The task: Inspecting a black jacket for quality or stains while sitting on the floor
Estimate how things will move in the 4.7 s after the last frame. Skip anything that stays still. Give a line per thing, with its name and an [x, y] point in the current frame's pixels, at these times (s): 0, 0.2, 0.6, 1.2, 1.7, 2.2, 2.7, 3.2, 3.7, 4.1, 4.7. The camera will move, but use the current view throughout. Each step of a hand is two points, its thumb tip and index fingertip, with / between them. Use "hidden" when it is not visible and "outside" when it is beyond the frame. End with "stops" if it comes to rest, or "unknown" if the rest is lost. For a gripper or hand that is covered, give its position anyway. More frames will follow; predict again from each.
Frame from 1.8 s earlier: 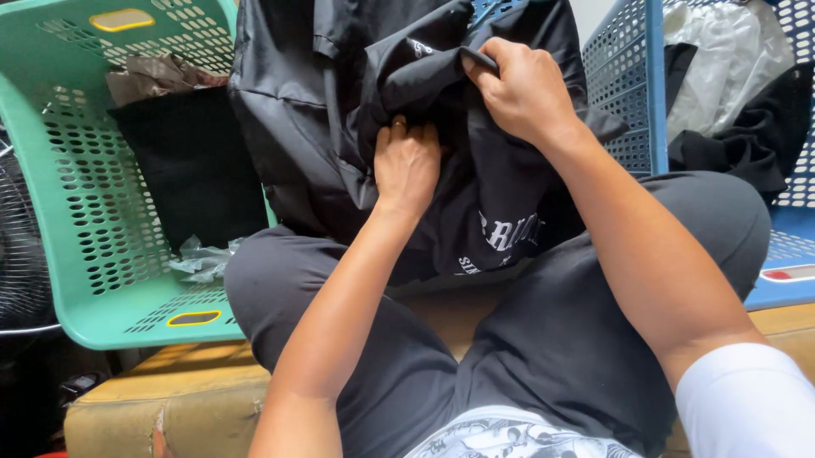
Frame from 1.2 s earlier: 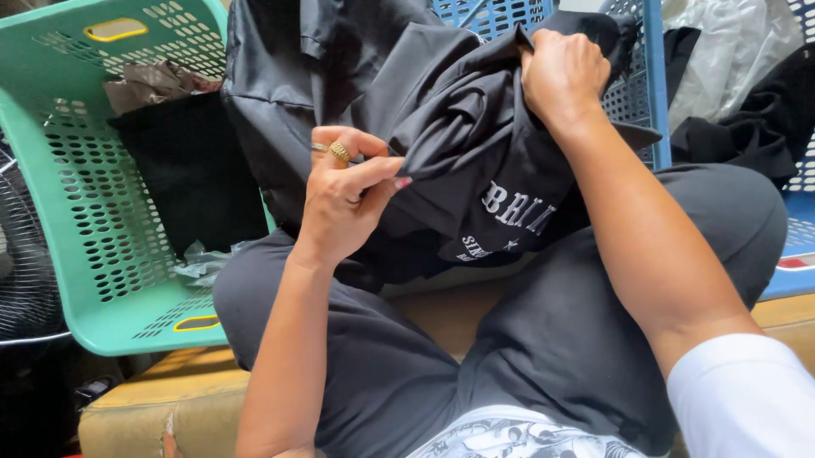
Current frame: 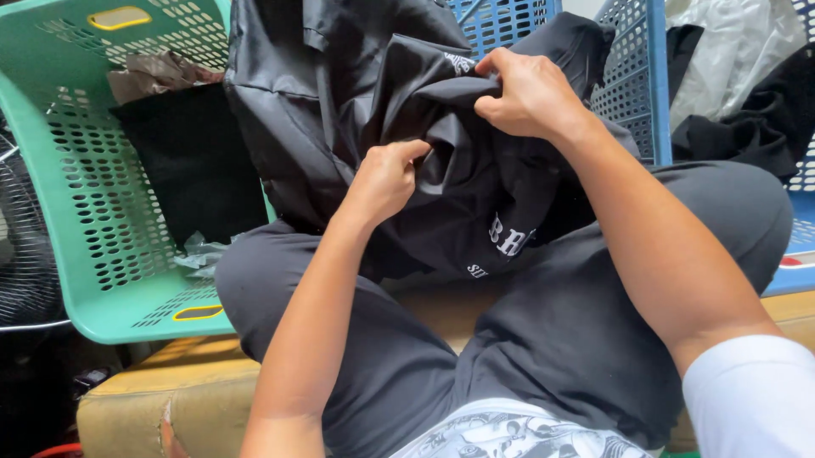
left hand: [411, 168]/[428, 152] [434, 179]/[429, 161] [419, 156]/[416, 156] [383, 121]/[380, 120] [392, 148]/[400, 137] [427, 135]/[411, 133] [419, 142]/[424, 125] [346, 135]/[344, 119] [388, 169]/[400, 157] [409, 141]/[421, 93] [421, 171]/[424, 124]
right hand: [492, 105]/[486, 69] [485, 123]/[487, 62] [512, 109]/[519, 85] [537, 46]/[530, 3] [483, 108]/[481, 100] [461, 118]/[466, 121] [513, 109]/[538, 9] [558, 57]/[569, 1] [465, 84]/[472, 85] [502, 106]/[459, 52] [452, 141]/[440, 96]

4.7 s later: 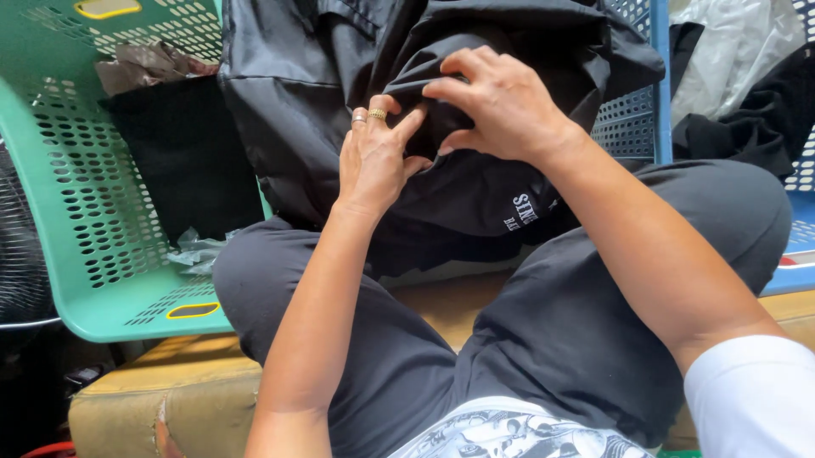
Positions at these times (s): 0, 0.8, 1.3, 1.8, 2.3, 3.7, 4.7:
left hand: [416, 166]/[420, 118] [406, 131]/[430, 112] [420, 124]/[404, 108] [369, 117]/[380, 98] [323, 90]/[322, 72] [393, 98]/[389, 103] [413, 134]/[422, 125]
right hand: [449, 136]/[436, 90] [458, 86]/[461, 90] [425, 125]/[431, 123] [514, 92]/[485, 54] [563, 17]/[564, 11] [490, 48]/[495, 50] [467, 85]/[464, 93]

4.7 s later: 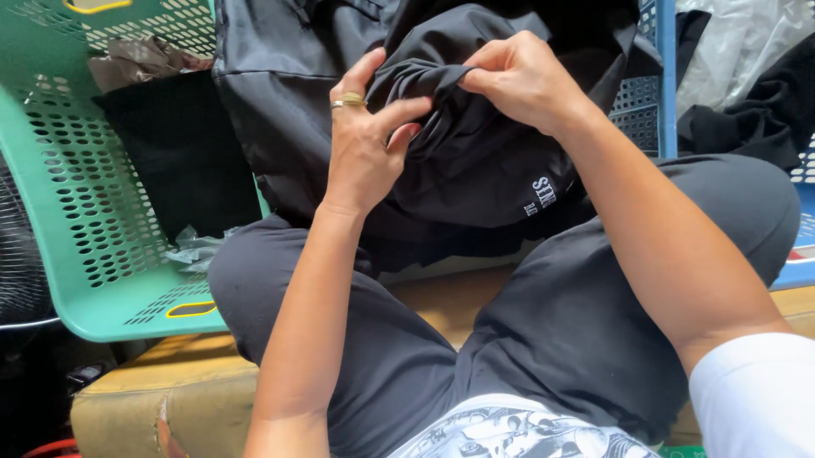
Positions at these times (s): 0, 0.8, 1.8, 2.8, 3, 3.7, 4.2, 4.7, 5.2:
left hand: [413, 131]/[422, 122] [395, 127]/[383, 92] [378, 121]/[371, 104] [428, 132]/[423, 125] [395, 103]/[397, 95] [413, 142]/[438, 129] [409, 126]/[401, 129] [424, 132]/[413, 132] [396, 167]/[390, 148]
right hand: [468, 81]/[465, 89] [490, 92]/[466, 58] [506, 12]/[518, 20] [456, 56]/[461, 65] [479, 37]/[482, 45] [453, 61]/[465, 80] [480, 60]/[465, 58] [496, 86]/[492, 73] [574, 5]/[593, 14]

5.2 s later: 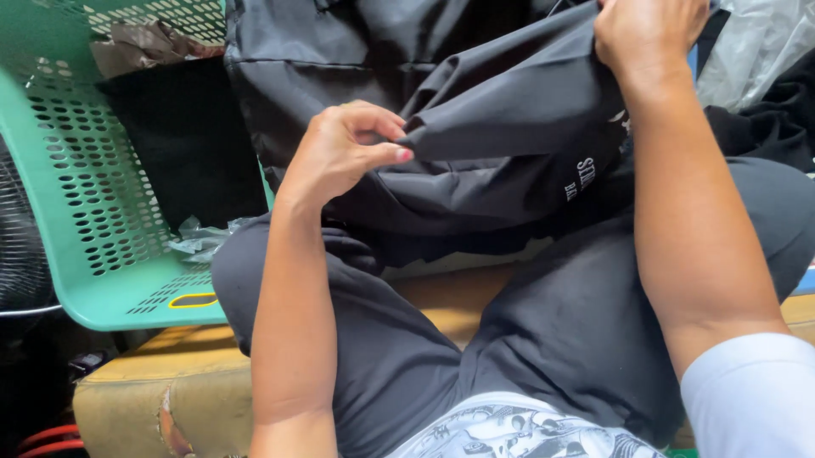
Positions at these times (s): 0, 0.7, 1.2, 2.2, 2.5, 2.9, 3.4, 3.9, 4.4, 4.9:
left hand: [405, 160]/[401, 140] [432, 108]/[439, 94] [441, 101]/[412, 76] [414, 94]/[423, 69] [427, 106]/[437, 92] [358, 90]/[366, 79] [283, 71]/[255, 50] [392, 106]/[380, 99] [308, 69]/[321, 100] [391, 121]/[388, 126]
right hand: [590, 1]/[609, 10] [470, 105]/[451, 70] [473, 96]/[467, 85] [467, 73]/[459, 61] [468, 72]/[443, 55] [493, 112]/[500, 47] [484, 63]/[499, 47] [441, 65]/[448, 66] [484, 15]/[483, 26] [465, 33]/[469, 40]

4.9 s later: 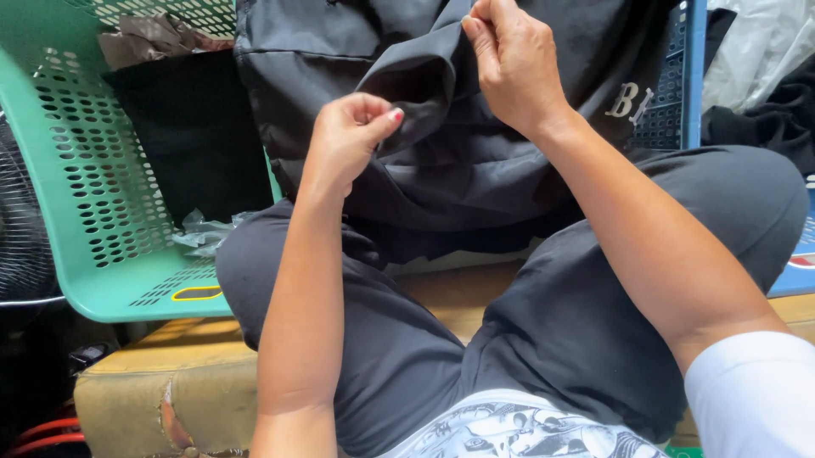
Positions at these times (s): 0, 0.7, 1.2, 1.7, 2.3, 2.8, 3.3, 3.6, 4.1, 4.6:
black jacket with white lettering: [448, 114] [450, 116] [450, 116] [444, 113] [449, 116] [397, 128] [357, 137] [360, 135] stops
left hand: [394, 113]/[390, 118] [360, 89]/[353, 72] [286, 61]/[270, 46] [139, 93]/[98, 96] [358, 70]/[329, 28] [407, 112]/[398, 103] [253, 111]/[243, 113] [340, 131]/[244, 54] [328, 129]/[313, 105] [351, 165]/[352, 148]
right hand: [469, 22]/[474, 29] [458, 71]/[469, 54] [460, 80]/[461, 38] [597, 17]/outside [510, 85]/[511, 66] [388, 239]/[369, 205] [480, 251]/[504, 214] [404, 246]/[449, 191] [438, 212]/[442, 208] [437, 181]/[434, 186]

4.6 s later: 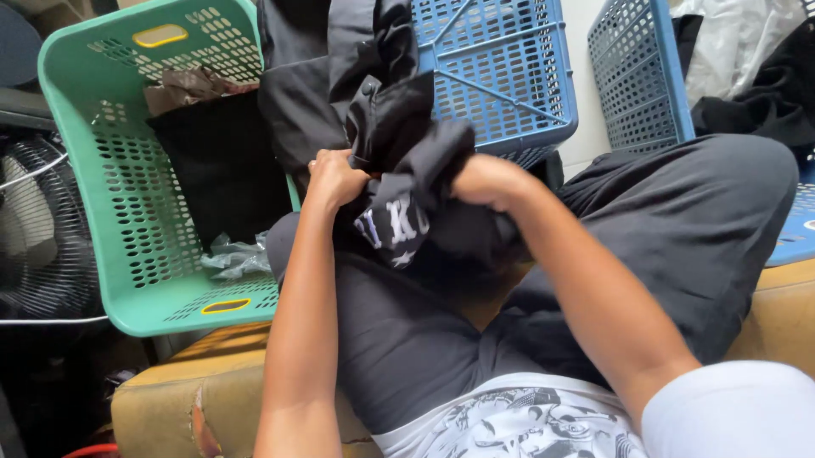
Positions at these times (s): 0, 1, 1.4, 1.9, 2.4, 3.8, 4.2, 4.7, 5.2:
black jacket with white lettering: [376, 146] [471, 39] [420, 64] [437, 60] [368, 13] [416, 124] [429, 113] [429, 80] [416, 93]
left hand: [366, 180]/[366, 166] outside [312, 122]/[292, 129] [348, 82]/[343, 79] [241, 54]/[225, 40] [343, 156]/[298, 161] [268, 111]/[260, 117] [429, 165]/[398, 100] [350, 174]/[299, 142]
right hand: [447, 189]/[444, 195] [545, 106]/[535, 91] [549, 40]/[579, 40] outside/[571, 1] [625, 3]/outside [567, 153]/[592, 97] outside [492, 123]/[501, 70] [516, 162]/[565, 116]

